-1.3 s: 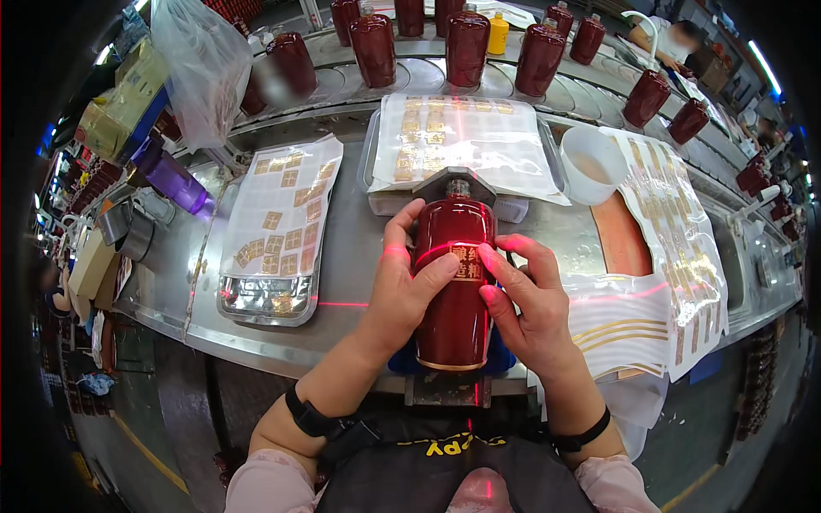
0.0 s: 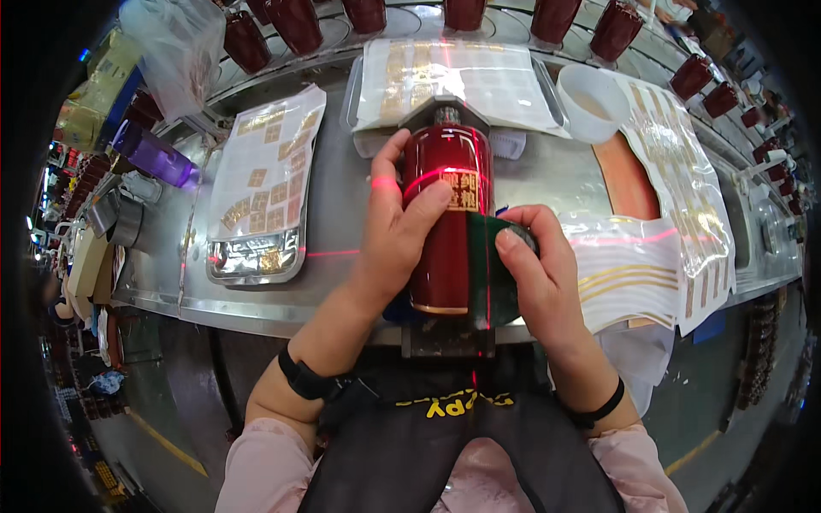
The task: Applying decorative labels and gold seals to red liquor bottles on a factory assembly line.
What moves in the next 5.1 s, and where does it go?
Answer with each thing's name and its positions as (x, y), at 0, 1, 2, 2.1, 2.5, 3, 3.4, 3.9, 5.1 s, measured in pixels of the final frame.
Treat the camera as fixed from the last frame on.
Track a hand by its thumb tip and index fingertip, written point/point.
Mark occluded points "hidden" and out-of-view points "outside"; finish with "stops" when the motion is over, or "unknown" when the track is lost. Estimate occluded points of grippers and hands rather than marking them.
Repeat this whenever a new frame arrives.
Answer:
red bottle with gold label: (445, 215) (449, 214) (450, 222) (449, 223) (448, 217) (447, 216) (447, 216) (447, 217) (198, 390)
green scraper: (493, 267) hidden (459, 174) (457, 143) (496, 232) (518, 171) (463, 195) (488, 261) hidden
right hand: (505, 236)/(501, 225) (497, 248)/(479, 188) (471, 186)/(470, 156) (463, 147)/(458, 118) (489, 240)/(485, 218) (504, 162)/(508, 154) (462, 193)/(468, 171) (463, 258)/(467, 232) outside

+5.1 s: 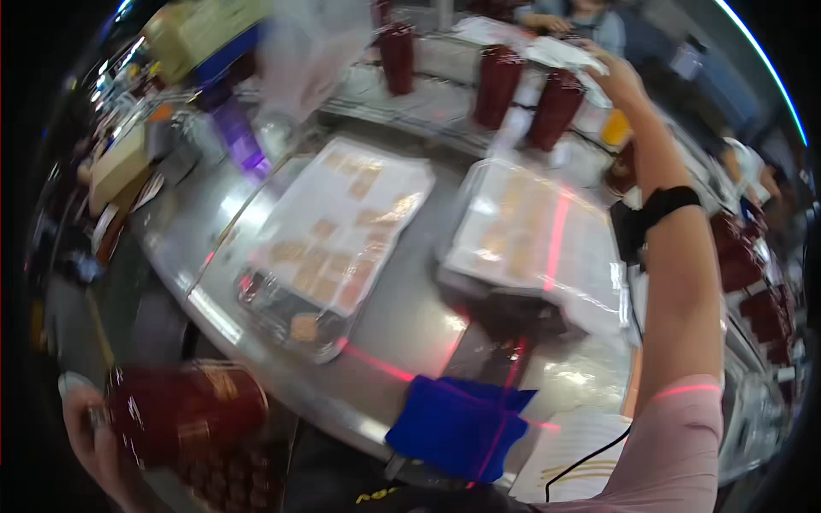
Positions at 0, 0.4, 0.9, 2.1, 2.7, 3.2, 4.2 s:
red bottle with gold label: (183, 410) (152, 419) (218, 429) hidden hidden hidden hidden
green scraper: hidden hidden hidden (589, 505) (541, 413) (598, 307) (639, 150)
plain red bottle: hidden hidden hidden (477, 459) (463, 417) (579, 417) (366, 64)
plain red bottle: hidden hidden hidden hidden (699, 240) (699, 240) (585, 121)
left hand: (99, 415)/(97, 400) (123, 415)/(120, 417) (207, 426)/(203, 430) (339, 455)/(361, 355) (494, 387)/(515, 373) (569, 456)/(637, 299) (352, 12)/(352, 5)

